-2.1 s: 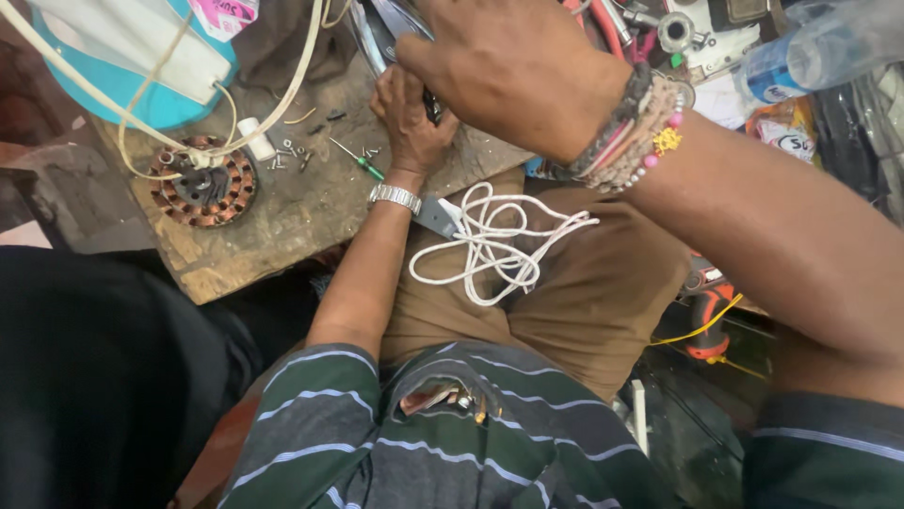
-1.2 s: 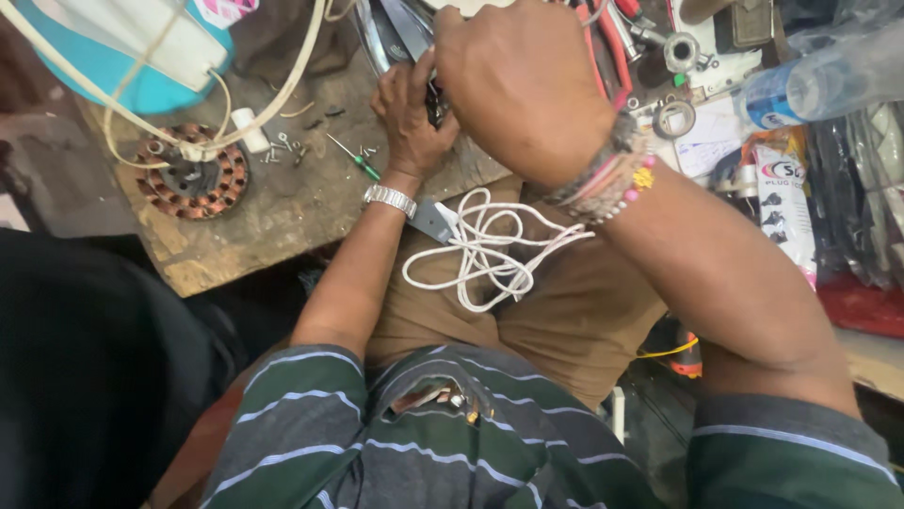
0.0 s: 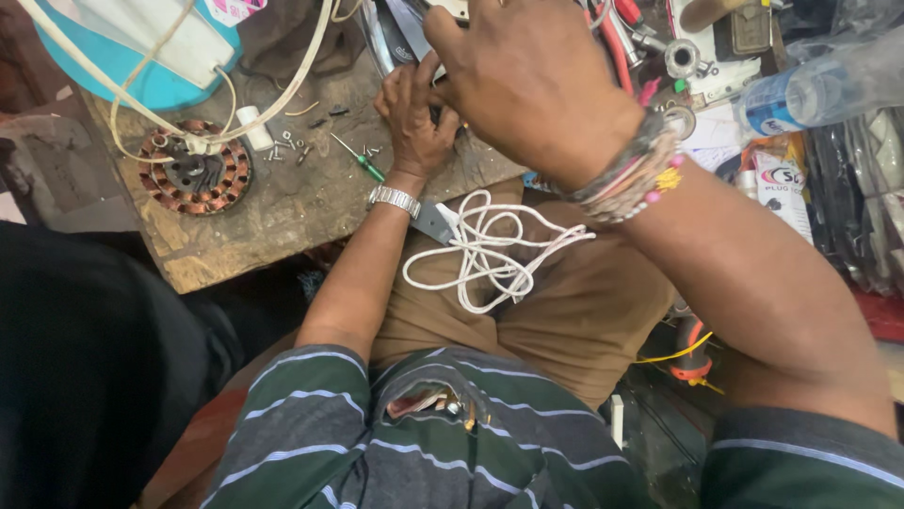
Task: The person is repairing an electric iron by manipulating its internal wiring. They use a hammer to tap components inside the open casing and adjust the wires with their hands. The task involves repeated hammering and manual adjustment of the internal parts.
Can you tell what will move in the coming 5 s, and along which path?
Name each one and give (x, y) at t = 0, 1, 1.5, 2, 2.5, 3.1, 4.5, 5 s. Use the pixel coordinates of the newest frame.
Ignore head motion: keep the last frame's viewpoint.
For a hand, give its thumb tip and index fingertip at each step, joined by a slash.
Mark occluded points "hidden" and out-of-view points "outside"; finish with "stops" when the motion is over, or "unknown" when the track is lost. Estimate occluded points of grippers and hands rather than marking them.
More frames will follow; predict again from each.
chrome and black electric iron: (403, 40) (401, 40) (402, 42) (404, 44) (400, 41) (410, 34) (423, 59) (421, 58)
orange-handled screwdriver: hidden hidden hidden hidden hidden (561, 52) (591, 32) (591, 32)
left hand: (453, 110)/(433, 55) (456, 110)/(433, 59) (452, 108)/(432, 59) (457, 110)/(432, 59) (451, 109)/(428, 59) (449, 109)/(431, 52) (441, 124)/(408, 48) (427, 135)/(410, 49)
right hand: (451, 81)/(458, 42) (454, 65)/(470, 46) (454, 65)/(457, 50) (444, 45)/(444, 32) (457, 72)/(468, 59) (579, 59)/(596, 36) (507, 80)/(510, 68) (432, 131)/(444, 102)

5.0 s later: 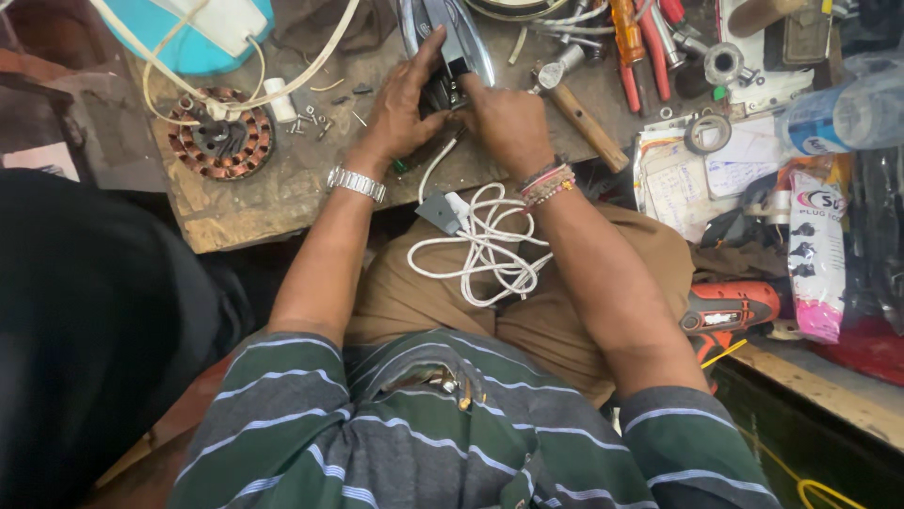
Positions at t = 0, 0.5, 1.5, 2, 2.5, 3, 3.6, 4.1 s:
orange-handled screwdriver: (623, 23) (623, 23) (623, 23) (618, 15) (591, 32) (540, 64) (519, 58) (494, 22)
right hand: (452, 116)/(466, 87) (455, 108)/(465, 93) (552, 77)/(554, 66) (606, 44)/(645, 17) outside (514, 72)/(567, 10) (495, 68)/(524, 9) (468, 35)/outside

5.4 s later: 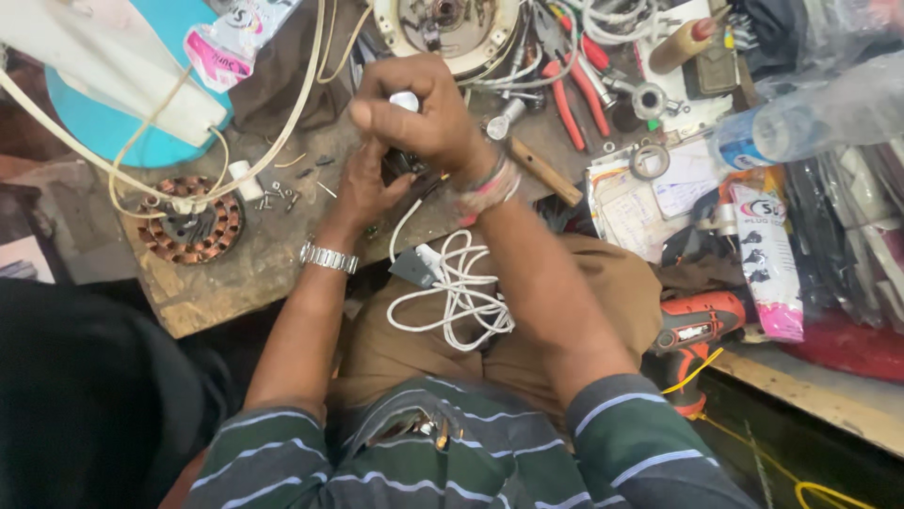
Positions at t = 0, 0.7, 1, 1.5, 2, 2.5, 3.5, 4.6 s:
chrome and black electric iron: (395, 127) (392, 112) (386, 113) (390, 119) (401, 119) (406, 120) (411, 124) (430, 139)
orange-handled screwdriver: (404, 105) (395, 125) (395, 123) (395, 120) (429, 106) (621, 123) (571, 78) (585, 95)
left hand: (412, 177)/(394, 123) (414, 139)/(409, 129) (418, 133)/(408, 118) (422, 133)/(407, 125) (433, 166)/(405, 103) (425, 187)/(402, 125) (402, 94)/(398, 91) (469, 199)/(461, 184)
right hand: (372, 108)/(386, 117) (392, 118)/(367, 80) (397, 105)/(399, 95) (414, 115)/(408, 107) (441, 114)/(447, 98) (662, 145)/(667, 121) (566, 102)/(564, 81) (468, 129)/(446, 138)

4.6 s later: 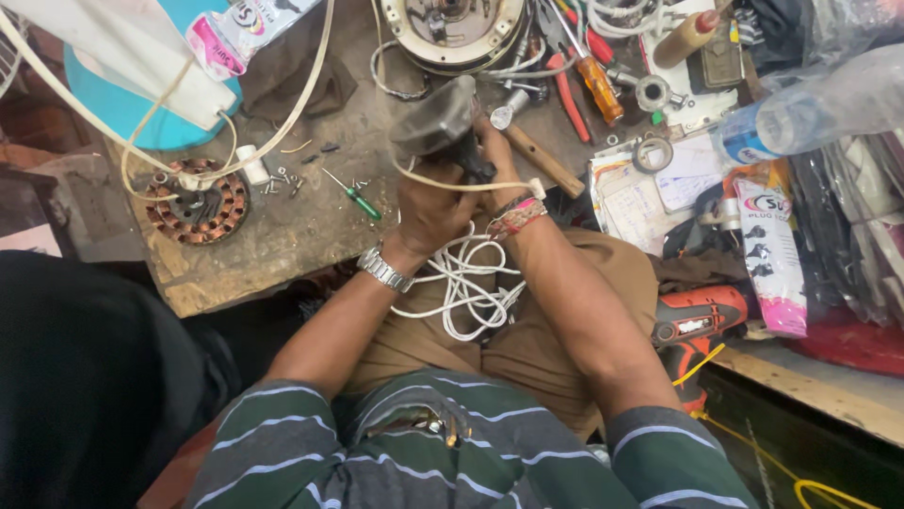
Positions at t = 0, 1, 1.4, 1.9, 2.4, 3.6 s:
chrome and black electric iron: (438, 124) (415, 126) (415, 126) (415, 126) (415, 103) (418, 104)
thin beige wire: (459, 184) (376, 122) (387, 61) (325, 81) (311, 59) (311, 59)
left hand: (478, 184)/(470, 169) (419, 105)/(404, 75) (353, 33)/(351, 45) (377, 42)/(349, 20) (442, 146)/(411, 85) (363, 172)/(296, 106)
right hand: (475, 116)/(453, 124) (489, 137)/(498, 126) (584, 49)/(631, 20) (573, 70)/(571, 49) (576, 68)/(589, 48) (701, 105)/(725, 81)

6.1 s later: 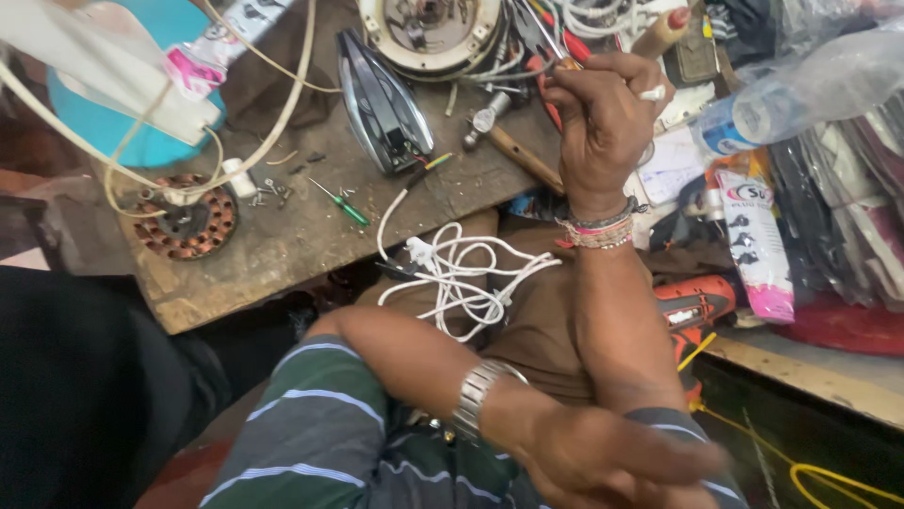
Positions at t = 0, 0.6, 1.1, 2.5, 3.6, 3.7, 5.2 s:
white power cord with plug: (459, 276) (459, 276) (459, 276) (435, 281) (426, 286) stops
left hand: outside outside (522, 381)/(554, 348) (422, 160)/(419, 153) (422, 160)/(421, 149) (423, 156)/(422, 151) (421, 152)/(415, 155)
right hand: (548, 83)/(559, 80) (612, 132)/(639, 94) (504, 83)/(509, 71) (448, 156)/(453, 146) (436, 148)/(437, 146) (437, 153)/(438, 147) (423, 150)/(426, 140)

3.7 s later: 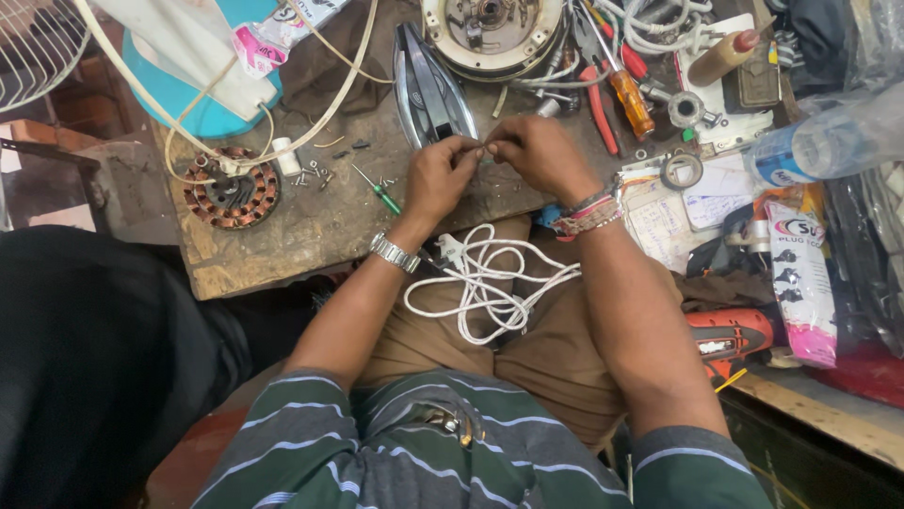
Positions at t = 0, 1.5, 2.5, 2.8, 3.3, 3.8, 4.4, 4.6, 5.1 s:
white power cord with plug: (477, 280) (476, 276) (500, 270) (500, 272) (501, 274) (510, 269) (485, 274) stops
left hand: (479, 151)/(477, 146) (477, 147)/(470, 149) (458, 147)/(460, 135) (465, 157)/(464, 145) (460, 159)/(462, 147) (448, 154)/(449, 147) (448, 160)/(431, 123) (455, 163)/(442, 117) (459, 160)/(446, 117)
right hand: (493, 149)/(494, 144) (479, 145)/(483, 135) (466, 152)/(469, 145) (468, 158)/(475, 147) (465, 160)/(473, 151) (472, 166)/(466, 147) (480, 152)/(483, 145) (478, 157)/(478, 148) (478, 153)/(475, 141)

